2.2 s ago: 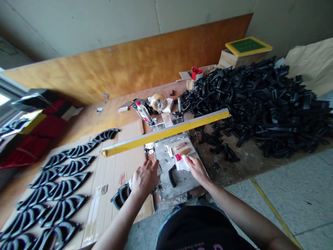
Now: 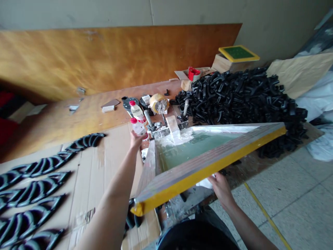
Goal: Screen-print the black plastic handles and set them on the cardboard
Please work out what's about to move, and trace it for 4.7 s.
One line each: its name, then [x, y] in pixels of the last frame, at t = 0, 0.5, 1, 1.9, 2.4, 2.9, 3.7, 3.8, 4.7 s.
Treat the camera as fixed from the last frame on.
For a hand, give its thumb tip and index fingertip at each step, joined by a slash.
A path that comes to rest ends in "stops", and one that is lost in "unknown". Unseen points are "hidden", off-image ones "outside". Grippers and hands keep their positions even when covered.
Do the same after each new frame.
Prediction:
clear bottle with red cap: [135, 143] [139, 129] stops
white wiping cloth: [206, 183] [180, 171] [180, 171] [199, 124] hidden hidden hidden hidden hidden
screen-printing frame with yellow edge: [198, 153] [198, 153] [198, 153] [198, 153] [198, 153] [198, 153] [198, 153] [198, 153] [190, 173]
small ink-covered squeegee: [173, 127] [173, 127] [173, 127] [173, 127] [173, 127] [173, 127] [173, 127] [173, 127] [179, 140]
black plastic handle: hidden hidden hidden hidden hidden [232, 122] [186, 157] [186, 156] hidden
right hand: [205, 173]/[203, 172] [181, 183]/[173, 181] [184, 186]/[176, 182] [200, 120]/[199, 120] [198, 130]/[196, 128] [229, 120]/[227, 120] [191, 156]/[191, 152] [191, 155]/[189, 150] [179, 144]/[179, 141]

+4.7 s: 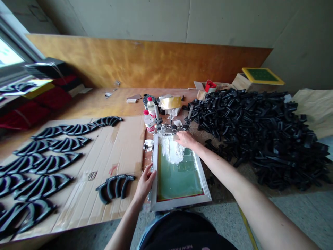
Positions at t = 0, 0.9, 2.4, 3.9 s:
screen-printing frame with yellow edge: [178, 169] [180, 169] [162, 138] [162, 138]
small ink-covered squeegee: [177, 138] [180, 156] [178, 122] [178, 122]
bunch of black plastic handles: [115, 187] [115, 187] [112, 188] [108, 186]
black plastic handle: hidden hidden [86, 206] [92, 193]
left hand: [156, 171]/[154, 164] [156, 170]/[153, 165] [91, 199]/[98, 206] [116, 197]/[112, 187]
right hand: [176, 141]/[177, 138] [179, 158]/[177, 157] [120, 199]/[120, 192] [116, 197]/[116, 193]

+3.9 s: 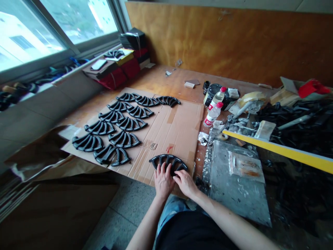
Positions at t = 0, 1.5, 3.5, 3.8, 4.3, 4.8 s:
screen-printing frame with yellow edge: [276, 144] [276, 144] [276, 144] [276, 144] [237, 137] [226, 175]
small ink-covered squeegee: [265, 131] [265, 131] [265, 131] [265, 131] [265, 131] [260, 144]
bunch of black plastic handles: [170, 163] [167, 110] [163, 109] stops
black plastic handle: [156, 162] [158, 108] hidden hidden hidden hidden
black plastic handle: hidden hidden [315, 190] [254, 170] [245, 166] hidden
left hand: [173, 175]/[170, 165] [170, 117]/[167, 113] unknown
right hand: [175, 177]/[174, 172] [170, 169]/[170, 154] [319, 192]/[317, 190] [265, 177]/[260, 172] [255, 173]/[254, 165] [261, 151]/[263, 141]

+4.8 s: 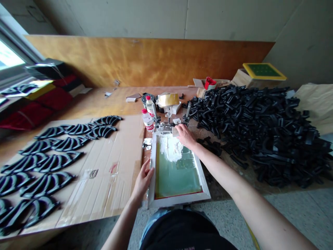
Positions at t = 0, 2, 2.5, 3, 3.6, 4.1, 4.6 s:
screen-printing frame with yellow edge: [178, 167] [160, 137] [172, 134] [177, 164] [177, 165] [177, 166] [178, 157]
small ink-covered squeegee: [176, 131] [176, 122] [176, 122] [176, 122] [174, 146] [175, 155] [173, 123]
black plastic handle: hidden [207, 151] [182, 150] hidden hidden hidden hidden
right hand: [178, 136]/[176, 128] [204, 151]/[203, 150] [187, 153]/[183, 149] [194, 138]/[195, 137] [176, 147]/[175, 149] [179, 156]/[174, 157] [194, 125]/[192, 122]

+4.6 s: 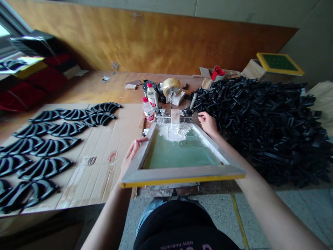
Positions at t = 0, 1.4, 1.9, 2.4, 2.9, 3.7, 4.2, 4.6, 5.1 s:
screen-printing frame with yellow edge: [178, 151] [177, 128] [177, 145] [176, 157] [176, 158] [178, 131] [168, 129] [168, 129] [176, 128]
small ink-covered squeegee: [175, 117] [175, 117] [175, 117] [176, 130] [174, 143] [175, 113] stops
black plastic handle: hidden [184, 143] hidden hidden hidden [178, 145] [119, 171] stops
black plastic handle: hidden hidden hidden hidden hidden hidden hidden [211, 147] [174, 146]
left hand: [139, 142]/[147, 140] [133, 143]/[136, 147] [135, 137]/[148, 136] [154, 160]/[151, 154] [153, 160]/[150, 154] [145, 133]/[149, 130] [131, 171]/[138, 175] unknown
right hand: [198, 119]/[196, 116] [190, 146]/[187, 142] unknown

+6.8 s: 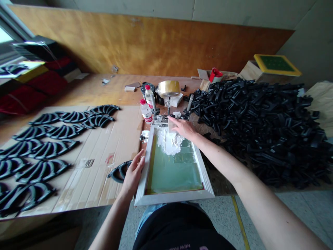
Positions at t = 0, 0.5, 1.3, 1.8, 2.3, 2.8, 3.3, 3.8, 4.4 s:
screen-printing frame with yellow edge: [173, 163] [174, 130] [182, 127] [182, 127] [182, 127] [176, 151] [173, 159] [174, 160] [177, 135]
small ink-covered squeegee: [172, 124] [172, 115] [172, 115] [172, 115] [172, 115] [172, 115] [172, 138] [173, 151] [171, 116]
black plastic handle: hidden [175, 147] [160, 168] [135, 175] [105, 183] stops
black plastic handle: hidden hidden hidden [198, 140] [178, 147] hidden hidden hidden [173, 150]
left hand: [144, 158]/[143, 152] [140, 136]/[146, 131] [160, 168]/[162, 168] unknown
right hand: [173, 128]/[169, 118] [181, 148]/[180, 144] [168, 164]/[165, 164] [201, 148]/[198, 146] [182, 147]/[179, 145] [191, 139]/[188, 137] [173, 139]/[171, 139] [176, 150]/[172, 151] [193, 128]/[193, 126]

